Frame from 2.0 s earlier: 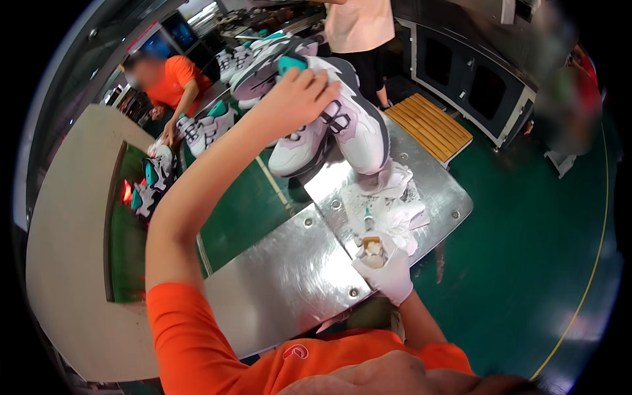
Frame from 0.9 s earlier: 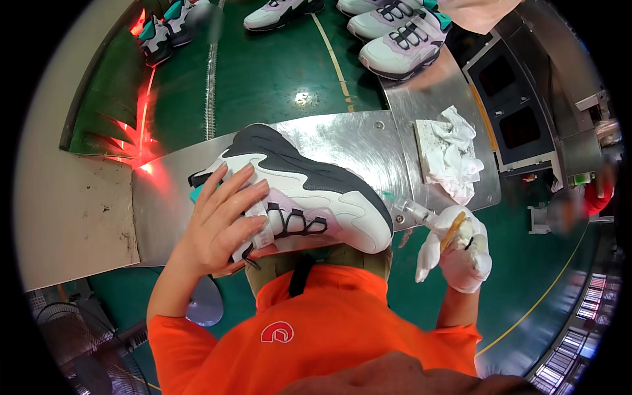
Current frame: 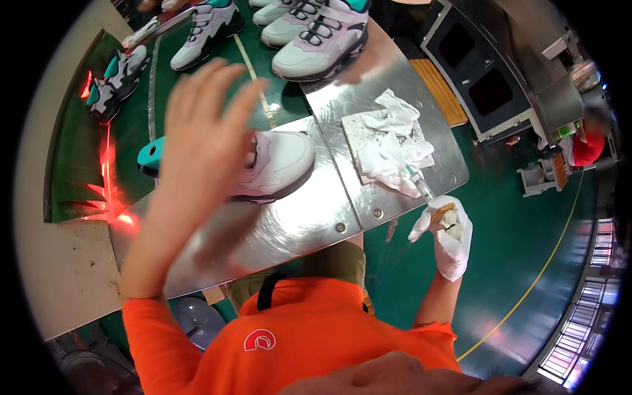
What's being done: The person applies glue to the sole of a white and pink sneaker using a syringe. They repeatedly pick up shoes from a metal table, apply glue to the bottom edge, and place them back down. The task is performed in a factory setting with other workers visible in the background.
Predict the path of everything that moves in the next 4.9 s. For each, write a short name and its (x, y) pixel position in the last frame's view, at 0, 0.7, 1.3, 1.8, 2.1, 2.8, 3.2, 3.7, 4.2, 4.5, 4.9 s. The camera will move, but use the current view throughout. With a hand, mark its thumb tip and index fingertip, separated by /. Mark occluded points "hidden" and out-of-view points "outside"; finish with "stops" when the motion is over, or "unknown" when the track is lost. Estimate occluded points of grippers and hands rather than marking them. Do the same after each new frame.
glue syringe: (420, 183) (396, 177) (390, 176) (390, 175) (379, 176) (276, 208) (279, 206) (311, 210) (328, 213) (334, 220) (336, 227)
white and pink sneaker: (252, 165) (252, 165) (252, 165) (252, 165) (231, 177) (212, 233) (219, 232) (224, 239) stops
left hand: (254, 147)/(267, 109) (369, 164)/(366, 161) (367, 159)/(365, 157) (294, 144)/(300, 79) (193, 208)/(171, 157) (192, 271)/(186, 271) (193, 272)/(186, 273) (192, 279)/(185, 273) stops
right hand: (438, 233)/(430, 202) (430, 211)/(411, 191) (420, 209)/(408, 189) (384, 222)/(388, 189) (373, 217)/(375, 193) (361, 234)/(307, 208) (343, 235)/(306, 209) (371, 242)/(335, 214) (388, 246)/(372, 221) (401, 269)/(376, 241) (395, 276)/(368, 246)

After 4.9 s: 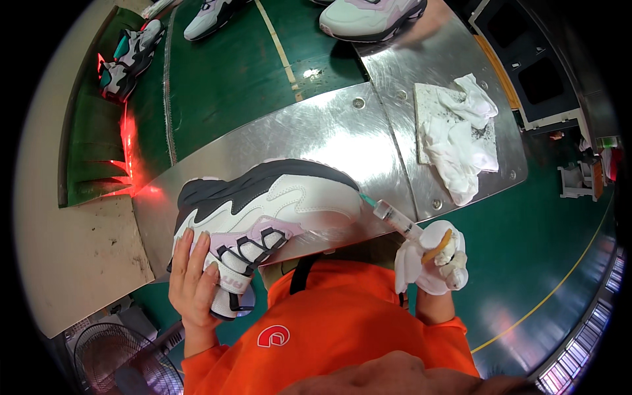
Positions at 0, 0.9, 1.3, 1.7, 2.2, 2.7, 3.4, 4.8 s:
glue syringe: (395, 218) (399, 231) (393, 238) (385, 240) (383, 229) (369, 195) (365, 197) (156, 147)
white and pink sneaker: (262, 217) (265, 212) (265, 212) (269, 212) (268, 202) (269, 169) (253, 166) (210, 179)
left hand: (222, 270)/(213, 265) (229, 271)/(222, 263) (230, 272)/(225, 266) (231, 271)/(227, 265) (224, 259)/(212, 232) (224, 206)/(205, 147) (341, 156)/(342, 138) (115, 168)/(132, 145)
right hand: (451, 283)/(428, 245) (454, 303)/(424, 246) (424, 314)/(409, 254) (384, 316)/(388, 268) (364, 306)/(375, 262) (352, 269)/(359, 232) (356, 267)/(361, 227) (184, 183)/(180, 148)

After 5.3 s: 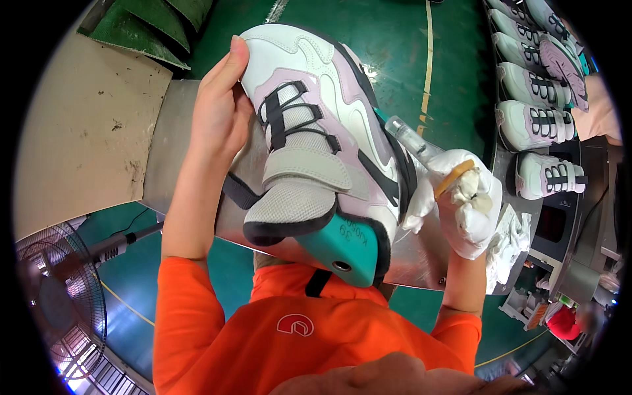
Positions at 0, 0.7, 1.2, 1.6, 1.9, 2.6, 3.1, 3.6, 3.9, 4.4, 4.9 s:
glue syringe: (409, 138) (423, 153) (467, 118) (423, 84) (418, 84) (489, 126) (481, 259) (479, 264) (479, 252) (481, 244) (496, 242)
white and pink sneaker: (318, 143) (325, 138) (326, 139) (319, 145) (322, 141) (328, 138) (407, 22) outside stops
white and pink sneaker: (549, 176) (549, 176) (549, 176) (549, 176) (549, 176) (549, 176) (549, 176) (549, 176) (549, 176) (534, 165) (513, 216)
left hand: (233, 38)/(271, 40) (239, 36)/(275, 38) (239, 38)/(275, 37) (230, 42)/(269, 36) (232, 40)/(268, 37) (254, 38)/(275, 27) outside outside (457, 13)/(445, 19) (556, 163)/(558, 175) (506, 169)/(548, 186)
right hand: (459, 217)/(427, 159) (463, 229)/(445, 182) (482, 167)/(475, 134) (394, 127)/(412, 99) (391, 128)/(409, 99) (451, 175)/(475, 140) (450, 253)/(472, 252) (437, 262)/(464, 263) (439, 251)/(465, 253) (445, 246)/(464, 244) (469, 251)/(480, 241)

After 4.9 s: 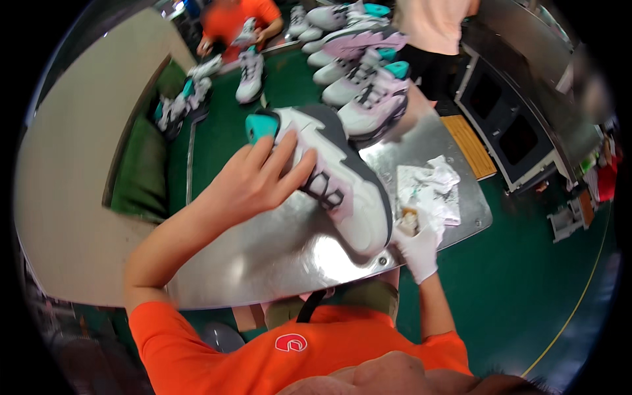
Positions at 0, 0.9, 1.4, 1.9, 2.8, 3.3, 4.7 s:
glue syringe: (412, 200) (350, 253) (363, 249) (383, 247) (391, 255) (394, 259) (366, 250)
white and pink sneaker: (331, 178) (280, 255) (288, 252) (295, 257) (296, 257) (297, 256) (312, 216)
left hand: (284, 167)/(310, 145) (265, 289)/(271, 277) (270, 289)/(253, 269) (281, 299)/(265, 291) unknown
right hand: (390, 226)/(403, 212) (398, 283)/(374, 258) (404, 277)/(381, 257) (431, 277)/(413, 261) (437, 287)/(407, 268) (434, 293)/(411, 268) (348, 302)/(355, 274)

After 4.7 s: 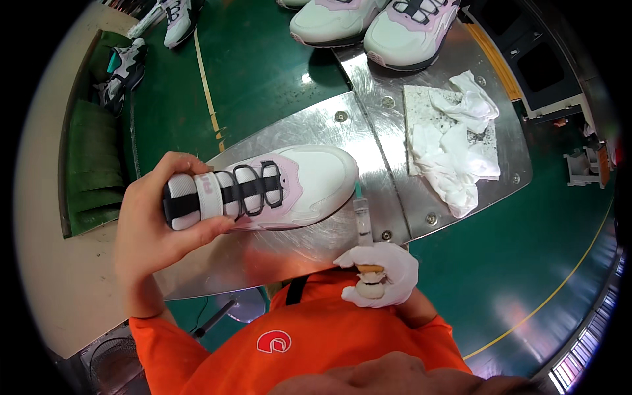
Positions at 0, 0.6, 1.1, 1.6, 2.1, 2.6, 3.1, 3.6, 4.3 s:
glue syringe: (362, 217) (371, 220) (130, 228) (146, 177) (180, 176) (202, 177) outside hidden (471, 119)
white and pink sneaker: (267, 190) (253, 195) (152, 261) (169, 208) (185, 194) (189, 192) (180, 242) (241, 302) (221, 206)
left hand: (226, 227)/(201, 174) (346, 180)/(347, 160) (83, 227)/(100, 148) (100, 178)/(118, 157) (118, 172)/(136, 157) (120, 169)/(139, 156) (119, 202)/(104, 106) (306, 264)/(198, 30) (213, 124)/(228, 36)
right hand: (340, 292)/(347, 258) (361, 288)/(366, 248) (258, 357)/(174, 277) (177, 231)/(169, 178) (193, 218)/(205, 174) (220, 204)/(226, 168) (230, 66)/(270, 5) unknown

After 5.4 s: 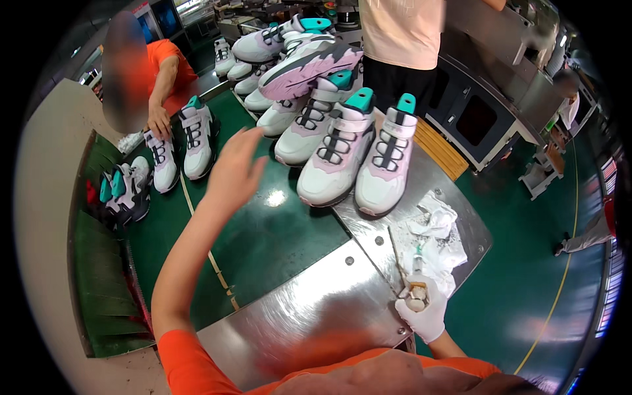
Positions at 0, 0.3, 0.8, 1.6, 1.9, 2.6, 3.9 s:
glue syringe: (418, 267) (411, 263) (415, 257) (408, 273) (381, 285) (275, 341) (303, 344)
white and pink sneaker: (387, 163) (376, 169) (362, 180) (273, 368) (270, 364) (261, 362) (274, 361)
left hand: (262, 160)/(261, 135) (380, 127)/(407, 130) (262, 180)/(303, 134) outside outside outside outside
right hand: (396, 304)/(409, 281) (398, 302)/(404, 280) (402, 291)/(404, 270) (414, 303)/(411, 281) (393, 316)/(389, 294) (328, 357)/(295, 337) (345, 362)/(326, 340)

